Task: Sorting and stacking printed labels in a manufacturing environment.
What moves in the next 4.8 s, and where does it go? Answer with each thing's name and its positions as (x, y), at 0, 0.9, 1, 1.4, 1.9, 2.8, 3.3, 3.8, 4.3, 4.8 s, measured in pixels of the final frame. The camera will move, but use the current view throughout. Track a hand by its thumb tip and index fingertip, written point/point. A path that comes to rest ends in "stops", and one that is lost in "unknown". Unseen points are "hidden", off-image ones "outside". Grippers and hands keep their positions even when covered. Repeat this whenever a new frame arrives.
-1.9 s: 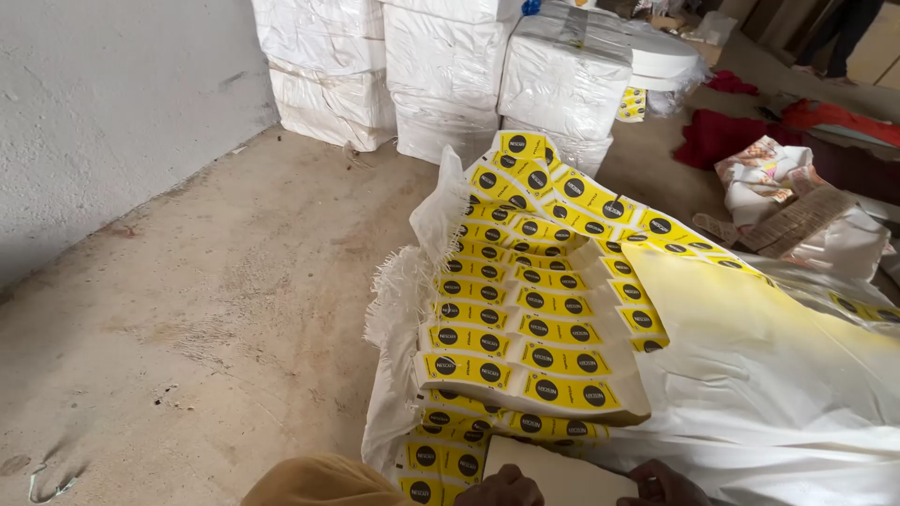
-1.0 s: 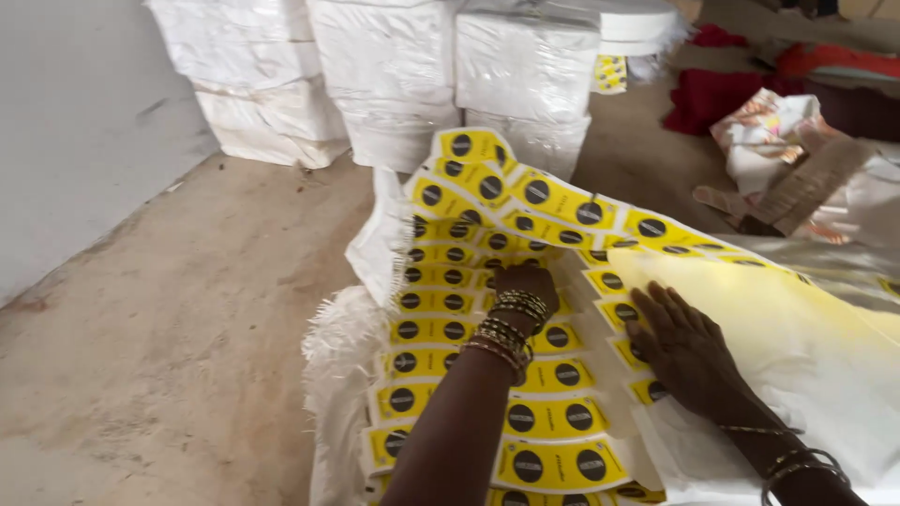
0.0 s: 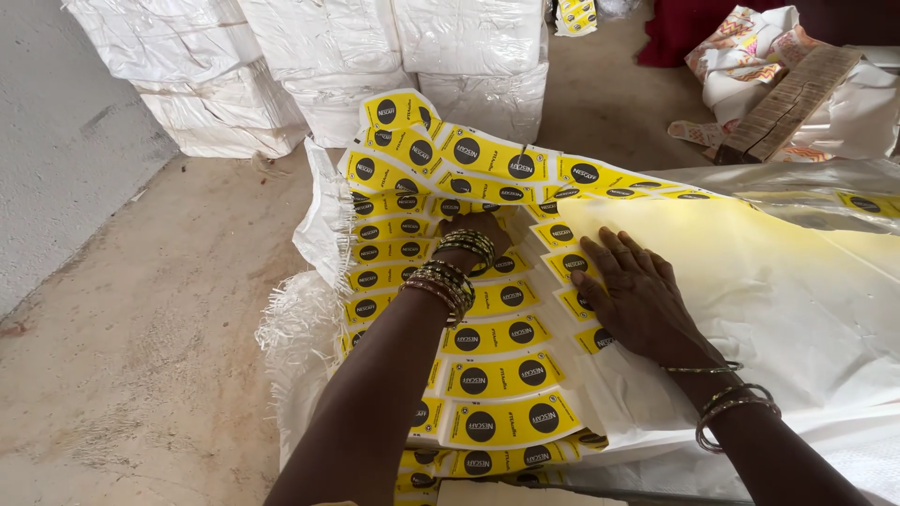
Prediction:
thin stack of yellow Nescafe labels: (488, 259) (490, 257) (490, 252) (489, 257) (498, 258) (503, 275) (391, 256) outside outside outside
left hand: (501, 237)/(491, 234) (507, 238)/(494, 244) (515, 245)/(505, 239) (503, 230)/(493, 238) (505, 241)/(491, 228) (491, 308)/(486, 279) (417, 299)/(411, 280) outside/(435, 489) outside outside
right hand: (582, 282)/(589, 241) (580, 283)/(587, 242) (582, 283)/(587, 242) (584, 283)/(588, 243) (589, 281)/(593, 243) (588, 281)/(595, 244) (596, 280)/(602, 242) outside/(520, 480) outside outside

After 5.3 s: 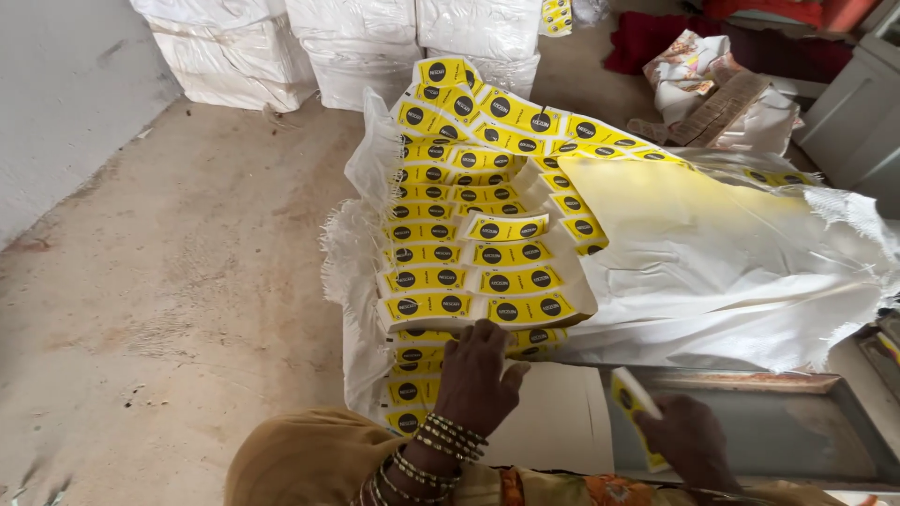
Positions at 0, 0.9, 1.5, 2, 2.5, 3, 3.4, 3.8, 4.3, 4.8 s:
thin stack of yellow Nescafe labels: (637, 417) (608, 406) hidden hidden hidden hidden hidden hidden hidden hidden
thin stack of yellow Nescafe labels: (508, 228) (508, 228) (508, 228) (504, 216) (507, 224) (497, 222) (497, 213) (499, 211) (502, 225) (460, 150)
left hand: (524, 371)/(510, 342) (521, 386)/(506, 365) (523, 343)/(498, 319) (512, 228)/(511, 208) (507, 227)/(504, 215) (534, 212)/(524, 212) (530, 182)/(516, 209) (539, 178)/(520, 211) (520, 242)/(507, 224) (468, 168)/(467, 152)
right hand: (636, 413)/(643, 413) (596, 383)/(595, 351) (595, 312)/(601, 302) (566, 216)/(569, 191) (567, 218)/(577, 189) (565, 218)/(574, 191) (567, 215)/(576, 187) (563, 217)/(573, 188) stops

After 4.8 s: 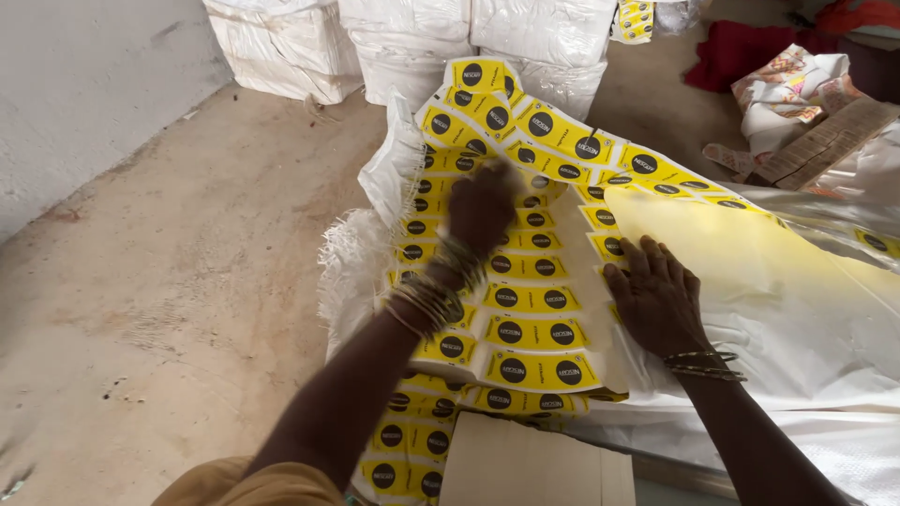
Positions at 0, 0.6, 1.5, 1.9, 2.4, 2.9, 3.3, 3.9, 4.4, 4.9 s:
thin stack of yellow Nescafe labels: (495, 180) (443, 379) outside outside outside outside outside outside outside outside
left hand: (502, 201)/(502, 183) (434, 360)/(448, 344) outside outside outside outside outside outside outside outside
right hand: (610, 277)/(626, 242) (476, 452)/(496, 384) outside outside outside outside outside outside outside outside

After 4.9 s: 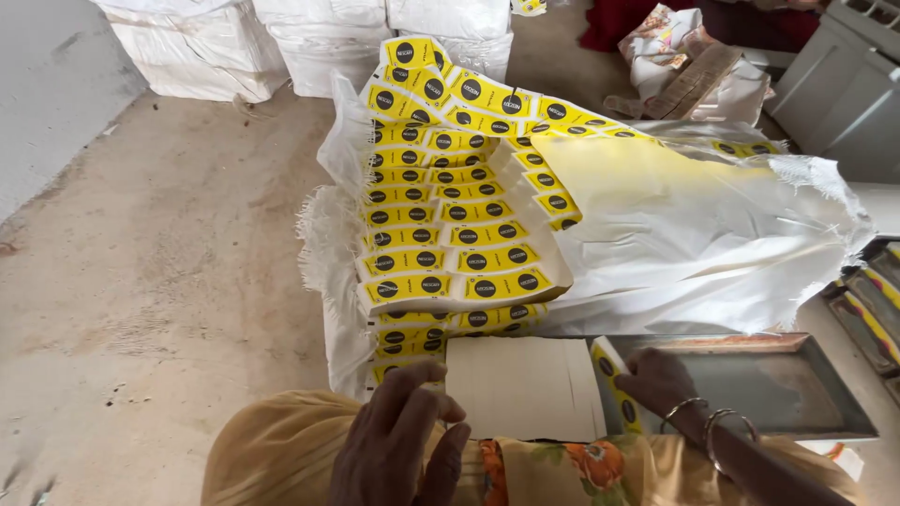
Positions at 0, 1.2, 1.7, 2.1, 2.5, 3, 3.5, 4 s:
thin stack of yellow Nescafe labels: (616, 387) (593, 395) hidden hidden hidden hidden hidden hidden
thick stack of yellow Nescafe labels: hidden hidden (464, 196) (473, 205) (467, 198) (466, 200) (466, 202) (496, 188)
left hand: (459, 428)/(448, 413) (453, 447)/(442, 435) (452, 365)/(431, 360) (496, 228)/(485, 217) (491, 206)/(474, 217) (495, 204)/(468, 218) (484, 210)/(468, 224) (494, 211)/(484, 214)
right hand: (618, 380)/(631, 385) (579, 362)/(577, 343) (572, 316)/(576, 304) (554, 215)/(562, 187) (546, 217)/(553, 190) stops

